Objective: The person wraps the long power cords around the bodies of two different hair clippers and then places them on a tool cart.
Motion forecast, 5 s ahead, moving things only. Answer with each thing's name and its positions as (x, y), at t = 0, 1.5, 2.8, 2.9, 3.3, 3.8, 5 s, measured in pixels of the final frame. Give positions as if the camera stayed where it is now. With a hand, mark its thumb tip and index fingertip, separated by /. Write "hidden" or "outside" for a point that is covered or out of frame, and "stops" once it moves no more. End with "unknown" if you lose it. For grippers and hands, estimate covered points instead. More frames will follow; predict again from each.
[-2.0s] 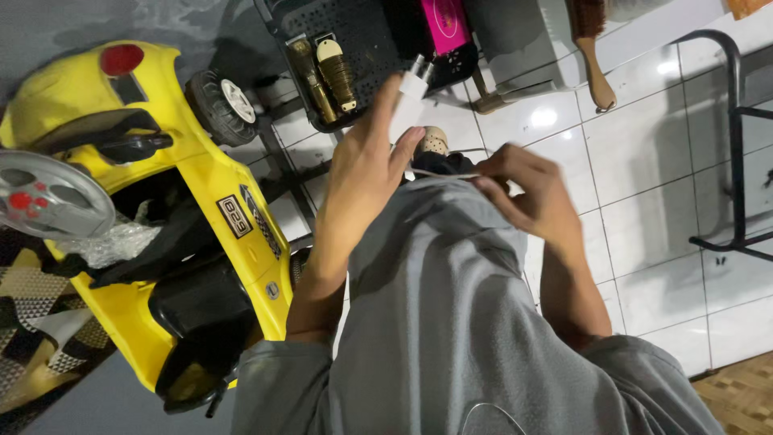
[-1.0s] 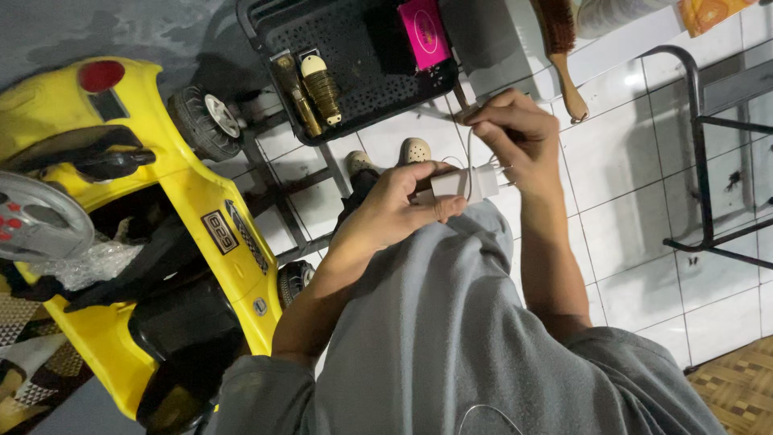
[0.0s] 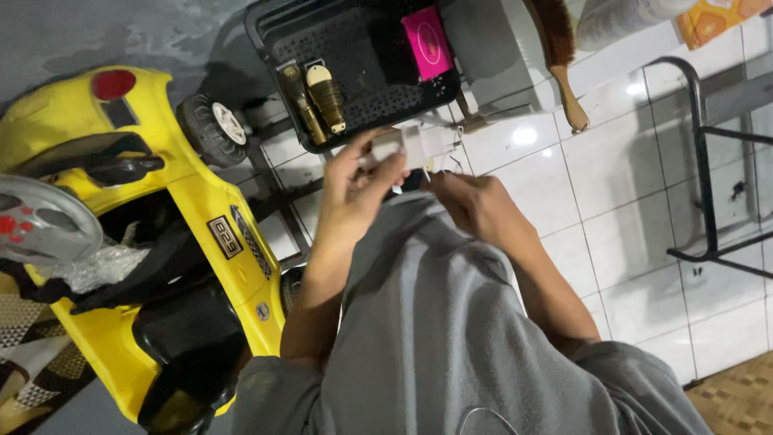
white charger with cable: (411, 146) (471, 208) (432, 155) (437, 172) (471, 231) (475, 229) (432, 144)
left hand: (397, 156)/(398, 129) (463, 219)/(470, 192) (423, 164)/(423, 142) (427, 174)/(435, 152) (451, 227)/(469, 204) (454, 214)/(467, 198) (425, 153)/(418, 128)
right hand: (440, 196)/(431, 185) (480, 162)/(474, 163) (442, 221)/(446, 217) (454, 208)/(458, 202) (474, 202)/(477, 203) (471, 201)/(474, 200) (440, 224)/(437, 215)

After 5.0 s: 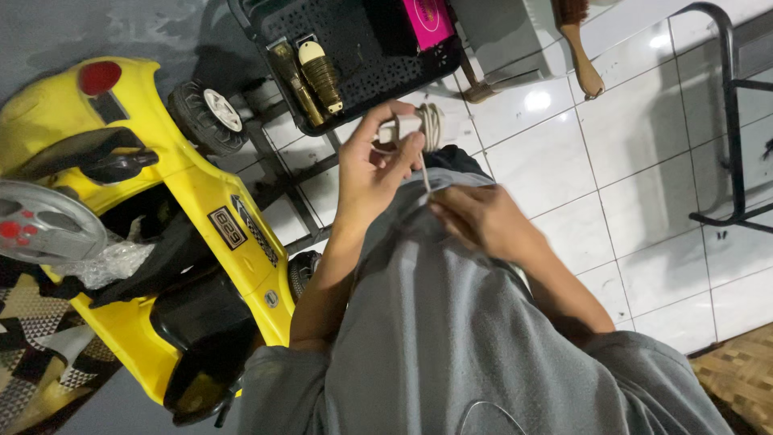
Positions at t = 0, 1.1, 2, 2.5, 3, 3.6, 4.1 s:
white charger with cable: (425, 127) (453, 165) (438, 144) (450, 189) (427, 171) (420, 142) (425, 160)
left hand: (417, 137)/(409, 110) (439, 169)/(442, 135) (422, 155)/(420, 127) (429, 189)/(440, 164) (416, 158)/(435, 134) (414, 146)/(416, 123) (435, 173)/(434, 137)
right hand: (438, 211)/(435, 201) (471, 161)/(477, 153) (436, 217)/(436, 205) (457, 171)/(459, 161) (445, 148)/(439, 154) (424, 159)/(431, 148) (450, 151)/(454, 152)

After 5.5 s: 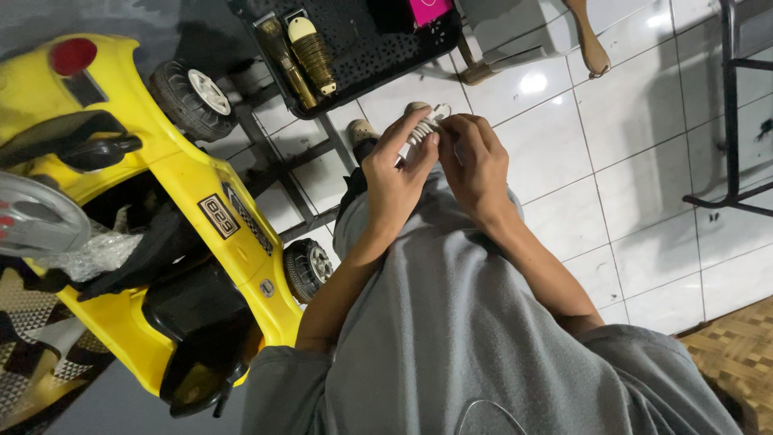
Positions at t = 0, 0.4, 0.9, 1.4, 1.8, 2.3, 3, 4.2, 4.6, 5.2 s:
white charger with cable: (422, 130) (419, 125) (428, 135) (427, 155) (434, 150) (456, 140) (440, 137) (442, 128) (433, 128) (392, 113)
left hand: (432, 136)/(425, 105) (429, 130)/(426, 110) (431, 131)/(429, 114) (431, 138)/(438, 134) (433, 131)/(438, 129) (453, 125)/(454, 112) (428, 120)/(428, 120) (436, 132)/(437, 115) (414, 119)/(426, 107) (399, 119)/(389, 107)
right hand: (441, 133)/(446, 120) (438, 135)/(444, 123) (452, 135)/(452, 131) (426, 162)/(443, 130) (446, 160)/(454, 139) (476, 147)/(474, 130) (424, 159)/(454, 113) (448, 139)/(455, 166) (442, 136)/(443, 159) (404, 131)/(409, 108)

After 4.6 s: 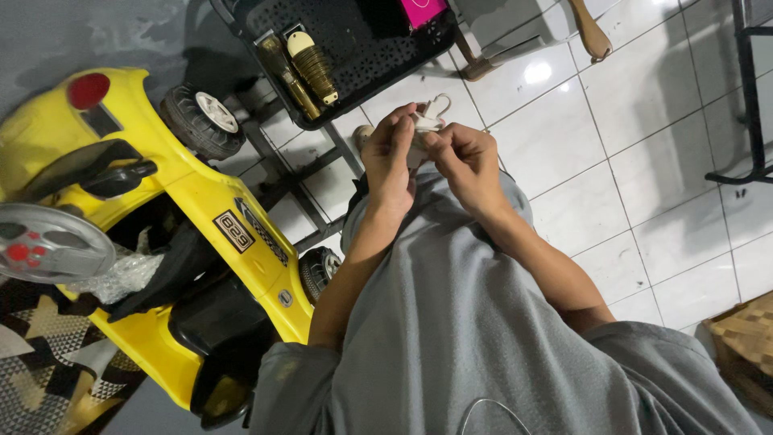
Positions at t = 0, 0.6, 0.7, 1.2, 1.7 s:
white charger with cable: (424, 128) (385, 116) (377, 114) (327, 57) (322, 58)
left hand: (404, 121)/(415, 108) (393, 122)/(383, 110) (384, 117)/(379, 107) (335, 22)/(303, 31) (333, 54)/(291, 36)
right hand: (432, 135)/(436, 158) (397, 133)/(401, 110) (383, 134)/(390, 101) (356, 107)/(358, 76) (376, 127)/(381, 110)

